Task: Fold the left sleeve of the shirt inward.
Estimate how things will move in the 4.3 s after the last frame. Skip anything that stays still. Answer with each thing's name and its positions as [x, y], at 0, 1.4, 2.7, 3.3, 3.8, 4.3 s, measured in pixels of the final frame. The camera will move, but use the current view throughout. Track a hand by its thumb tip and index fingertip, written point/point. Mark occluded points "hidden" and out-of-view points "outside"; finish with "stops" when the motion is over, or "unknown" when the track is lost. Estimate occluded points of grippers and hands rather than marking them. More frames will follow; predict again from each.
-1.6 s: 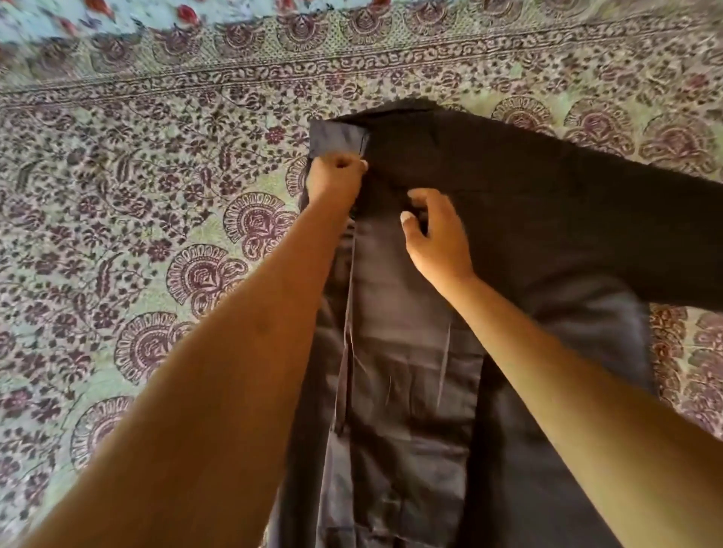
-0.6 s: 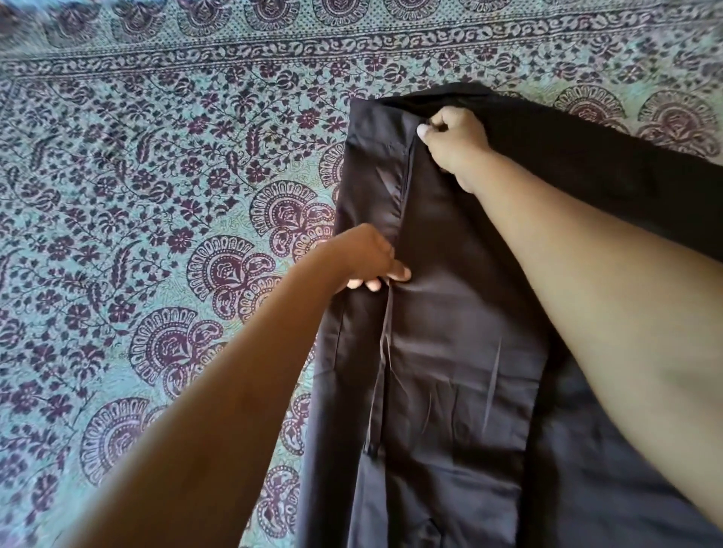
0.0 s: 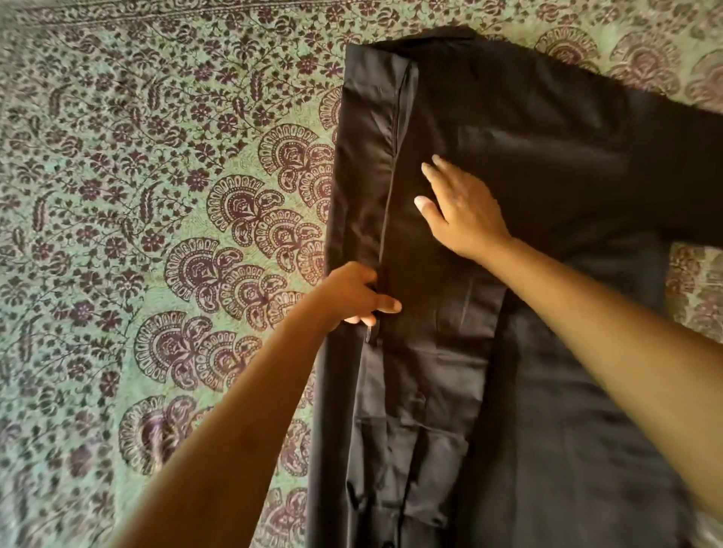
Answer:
dark brown long-sleeved shirt: [486, 311] [500, 339] [490, 323] [482, 302] [480, 297] [480, 295]
left hand: [399, 307]/[386, 300] [395, 342]/[382, 330] [408, 235]/[410, 191] [371, 42]/[380, 37] [407, 72]/[411, 73] [399, 64]/[383, 54]
right hand: [418, 196]/[425, 165] [449, 296]/[443, 263] [430, 265]/[450, 223] [410, 194]/[426, 157] [413, 195]/[427, 160] [411, 196]/[418, 160]

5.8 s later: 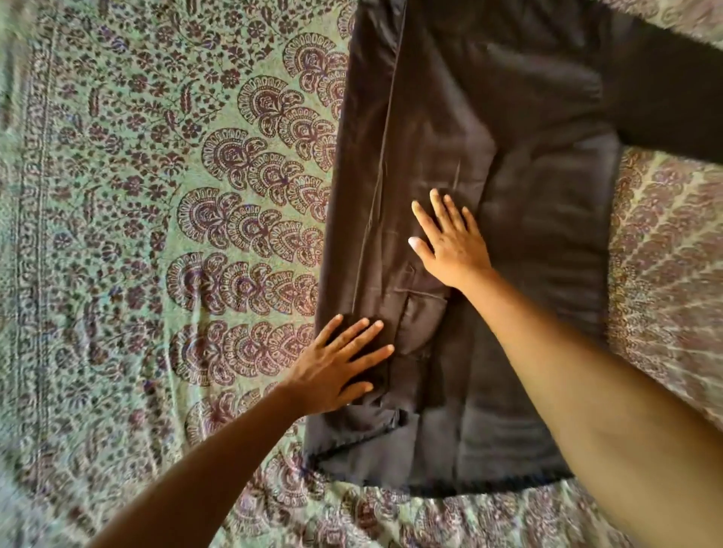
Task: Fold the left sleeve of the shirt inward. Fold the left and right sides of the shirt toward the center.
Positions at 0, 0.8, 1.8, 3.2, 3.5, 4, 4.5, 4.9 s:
dark brown long-sleeved shirt: [463, 209] [513, 233] [503, 243] [474, 216] [527, 191] [594, 167] [434, 211] [441, 196]
left hand: [372, 380]/[389, 342] [579, 389]/[564, 370] [593, 389]/[592, 375] [594, 258]/[597, 252] [680, 218]/[678, 205] [660, 143]/[612, 80] [241, 8]/outside [399, 121]/[405, 124]
right hand: [413, 239]/[418, 203] [679, 262]/[685, 228] [617, 113]/[615, 115] outside outside outside [490, 55]/[468, 51] [492, 88]/[483, 74]

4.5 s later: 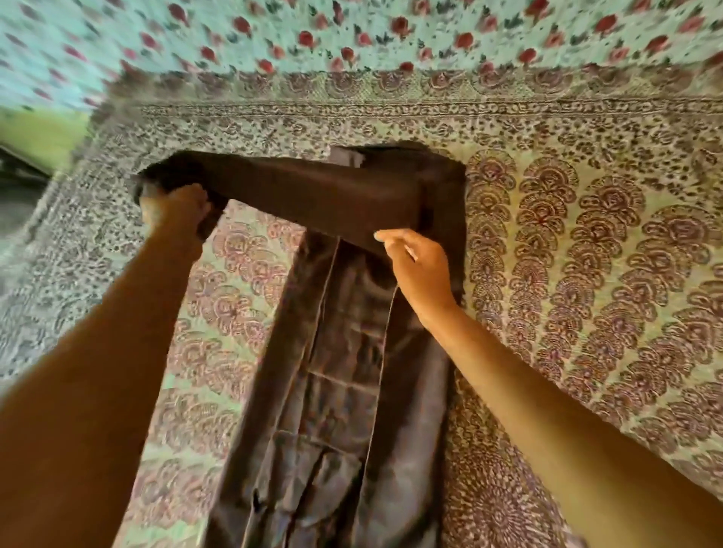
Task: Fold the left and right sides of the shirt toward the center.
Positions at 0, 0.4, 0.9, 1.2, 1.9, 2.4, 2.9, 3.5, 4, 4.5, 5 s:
dark brown long-sleeved shirt: [361, 356] [367, 343] [371, 322] [372, 317] [362, 342] [355, 362] [352, 368] [353, 403] [349, 386] [343, 402] [348, 394]
left hand: [197, 193]/[180, 182] [334, 272]/[338, 276] [383, 272]/[373, 262] [387, 269]/[387, 263] [395, 417]/[383, 371] outside outside [378, 517]/[358, 497] outside outside/[315, 541] outside
right hand: [389, 241]/[373, 236] [419, 251]/[414, 238] [416, 195]/[414, 173] [435, 179]/[438, 165] [428, 266]/[433, 234] [404, 382]/[412, 338] [390, 528]/[394, 467] outside outside/[384, 537] [411, 533]/[397, 492] [426, 501]/[406, 448]

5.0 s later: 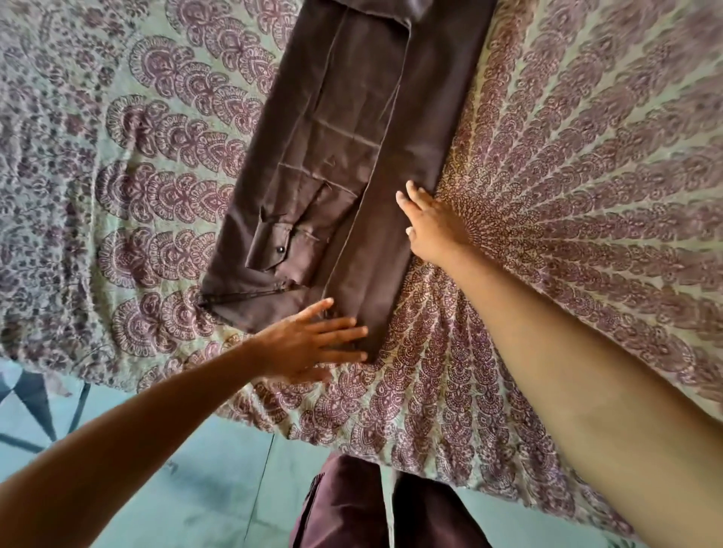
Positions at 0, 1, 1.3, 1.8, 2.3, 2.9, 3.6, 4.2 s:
dark brown long-sleeved shirt: [356, 130] [366, 114] [376, 101] [380, 92] [355, 55] [368, 120] [367, 125] [364, 128]
left hand: [337, 373]/[366, 350] [289, 2]/outside outside outside outside [309, 179]/[301, 171] [334, 266]/[322, 253] [324, 263]/[312, 256]
right hand: [409, 227]/[400, 187] [408, 40]/[414, 21] outside outside outside [381, 170]/[385, 169] [378, 238]/[381, 236] [398, 239]/[417, 240]

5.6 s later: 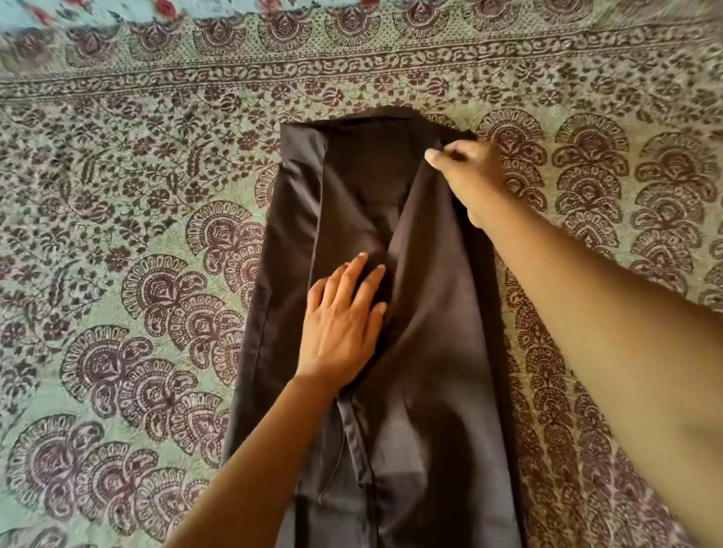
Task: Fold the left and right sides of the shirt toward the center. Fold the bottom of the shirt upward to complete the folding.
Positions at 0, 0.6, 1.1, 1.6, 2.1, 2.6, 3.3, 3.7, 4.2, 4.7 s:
dark brown long-sleeved shirt: [373, 395] [371, 390] [372, 388] [367, 424] [368, 436] [367, 484] [365, 498] [359, 532] [358, 541] outside
left hand: [379, 302]/[376, 269] [357, 272]/[348, 279] [410, 339]/[415, 298] outside outside/[463, 531] outside outside outside outside outside
right hand: [426, 154]/[433, 159] [441, 185]/[433, 161] [432, 195]/[440, 153] [425, 277]/[413, 236] [430, 423]/[424, 369] [438, 487]/[429, 426] outside outside outside outside

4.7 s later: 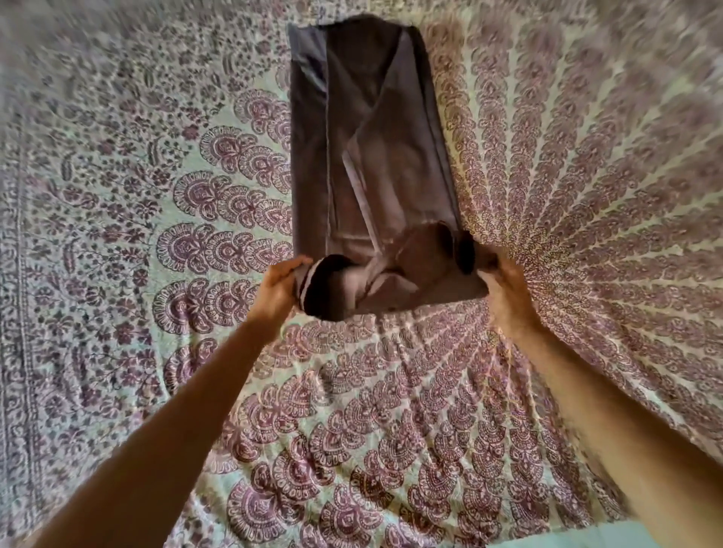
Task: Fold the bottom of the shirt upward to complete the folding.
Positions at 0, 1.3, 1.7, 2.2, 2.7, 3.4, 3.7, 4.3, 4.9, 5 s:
dark brown long-sleeved shirt: [373, 186] [370, 156] [370, 155] [369, 149] [371, 147] [372, 148] [373, 144] [372, 144] [393, 193] [398, 200]
left hand: [307, 270]/[327, 270] [301, 173]/[285, 161] [312, 177]/[299, 153] [370, 237]/[362, 212] [330, 255]/[319, 224] [296, 241]/[274, 228] [289, 241]/[292, 214] [292, 231]/[305, 217] [290, 262]/[296, 243] [277, 260]/[301, 244]
right hand: [470, 260]/[462, 255] [441, 159]/[445, 141] [398, 179]/[408, 155] [418, 237]/[426, 213] [420, 244]/[425, 217] [448, 219]/[472, 204] [470, 220]/[458, 203] [476, 207]/[450, 197] [486, 232]/[475, 211] [496, 225]/[490, 208]

